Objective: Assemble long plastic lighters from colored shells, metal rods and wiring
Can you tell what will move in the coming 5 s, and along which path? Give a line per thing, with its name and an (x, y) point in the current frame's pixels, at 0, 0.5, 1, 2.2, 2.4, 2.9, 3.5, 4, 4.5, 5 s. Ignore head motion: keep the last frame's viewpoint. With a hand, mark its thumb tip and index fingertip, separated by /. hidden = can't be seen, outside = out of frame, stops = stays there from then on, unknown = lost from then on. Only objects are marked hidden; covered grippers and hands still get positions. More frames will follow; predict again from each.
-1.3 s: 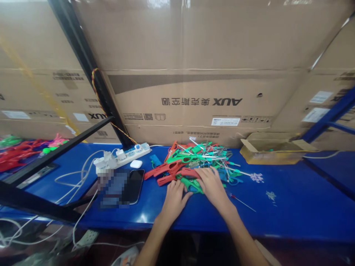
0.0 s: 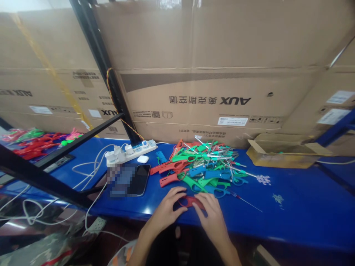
red plastic lighter shell: (193, 201) (201, 198) stops
metal rod with green collar and wiring: hidden hidden hidden (207, 175) (209, 181) (217, 190) (209, 189) stops
left hand: (186, 209)/(188, 196) (183, 200)/(186, 189) (181, 196)/(182, 186) (196, 194)/(199, 186) (194, 186)/(199, 201) (198, 189)/(201, 194) (193, 195)/(191, 189) (195, 197)/(196, 194) (191, 194)/(197, 189) (193, 197)/(196, 195)
right hand: (195, 203)/(193, 198) (221, 158)/(217, 154) (207, 143)/(211, 141) (209, 168)/(207, 170) (212, 174)/(209, 176) (218, 187)/(215, 186) (211, 187)/(208, 186) stops

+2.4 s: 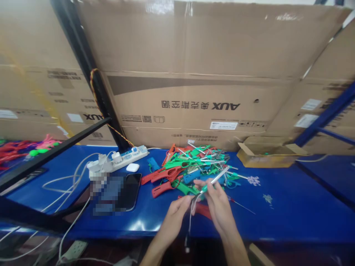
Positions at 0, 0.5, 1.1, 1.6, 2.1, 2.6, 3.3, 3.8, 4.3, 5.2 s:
metal rod with green collar and wiring: (206, 188) (213, 197) (205, 196) (207, 197) (208, 197) (207, 198) (206, 198) (208, 197) (207, 200) (197, 203)
left hand: (191, 195)/(196, 211) (195, 199)/(197, 203) (189, 204)/(187, 197) (191, 207)/(192, 202) (187, 203)/(193, 197) (189, 206)/(192, 204) (189, 206)/(191, 204) (188, 206)/(191, 208) (187, 206)/(192, 205) (191, 204)/(192, 201)
right hand: (208, 181)/(205, 182) (215, 194)/(211, 192) (207, 195)/(204, 193) (209, 194)/(206, 193) (210, 194)/(206, 193) (209, 196)/(205, 194) (208, 196)/(204, 194) (210, 195)/(206, 195) (210, 196)/(206, 196) (199, 202)/(194, 201)

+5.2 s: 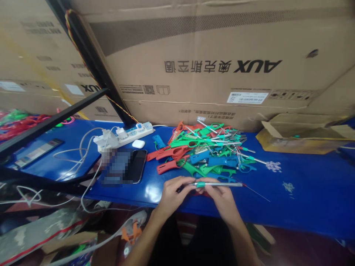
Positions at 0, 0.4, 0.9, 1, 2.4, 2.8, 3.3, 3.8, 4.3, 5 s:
metal rod with green collar and wiring: (202, 185) (202, 186) (201, 187) (204, 185) (201, 185) (205, 191) (191, 190) (190, 184) (176, 196) (177, 184)
left hand: (195, 186)/(197, 182) (197, 188)/(194, 187) (197, 189)/(197, 187) (196, 187)/(198, 186) (194, 193)/(196, 193) (187, 209)/(189, 211) (190, 206)/(193, 202) (173, 205)/(173, 192) (182, 201)/(187, 192) (185, 186)/(187, 183)
right hand: (204, 185)/(199, 182) (204, 184)/(200, 183) (204, 185)/(201, 184) (206, 184)/(202, 183) (202, 182)/(200, 180) (210, 195)/(205, 182) (186, 203)/(179, 198) (193, 194)/(187, 195) (185, 210)/(181, 200) (197, 186)/(195, 183)

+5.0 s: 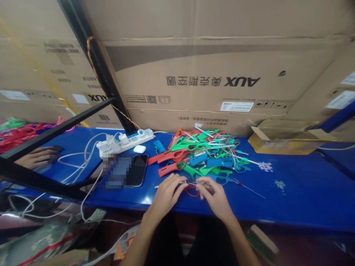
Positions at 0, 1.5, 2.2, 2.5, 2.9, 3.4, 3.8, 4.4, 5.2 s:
metal rod with green collar and wiring: (179, 183) (176, 191) (174, 190) (173, 190) (171, 188) (174, 188) (174, 189) (177, 183) (177, 183)
left hand: (186, 185)/(188, 183) (186, 191)/(186, 187) (184, 190)/(185, 190) (182, 189)/(184, 190) (180, 189)/(184, 191) (183, 190)/(186, 188) (182, 190)/(184, 185) (184, 186)/(188, 186) (182, 185)/(187, 185)
right hand: (197, 184)/(195, 182) (196, 189)/(193, 186) (194, 190)/(191, 189) (194, 190)/(190, 191) (192, 193)/(188, 192) (194, 192)/(191, 192) (195, 192)/(192, 191) (198, 188)/(196, 187) (196, 189)/(194, 187)

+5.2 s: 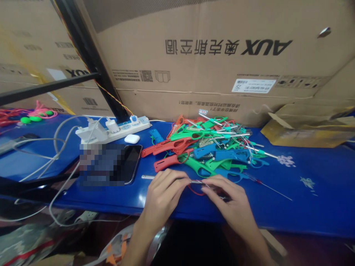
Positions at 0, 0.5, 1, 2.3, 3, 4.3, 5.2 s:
metal rod with green collar and wiring: (177, 180) (180, 178) (179, 177) (179, 185) (178, 185) (187, 186) (185, 185)
left hand: (185, 183)/(192, 183) (183, 181)/(198, 179) (184, 181)/(197, 177) (194, 189)/(196, 182) (194, 189)/(198, 182) (191, 192)/(199, 184) (193, 188)/(190, 180)

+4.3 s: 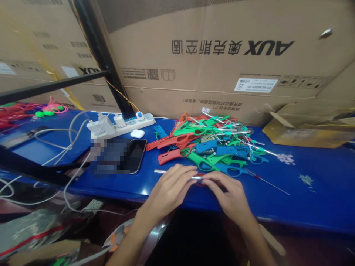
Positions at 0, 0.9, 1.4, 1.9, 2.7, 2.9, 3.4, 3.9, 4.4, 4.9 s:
metal rod with green collar and wiring: (188, 177) (187, 176) (188, 174) (192, 172) (179, 176) (175, 177) (168, 175) (173, 173) (177, 172) (177, 174)
left hand: (192, 182)/(200, 175) (194, 179)/(192, 171) (194, 179)/(195, 172) (199, 176)/(201, 170) (182, 178)/(189, 172) (183, 179)/(187, 174) (178, 176)/(178, 175) (181, 174)/(185, 176) (186, 175)/(189, 178) (186, 176)/(192, 177)
right hand: (205, 180)/(202, 182) (205, 178)/(203, 179) (204, 180)/(202, 178) (208, 176)/(204, 170) (204, 178)/(205, 172) (202, 179)/(204, 174) (205, 178)/(205, 179) (209, 182)/(206, 180) stops

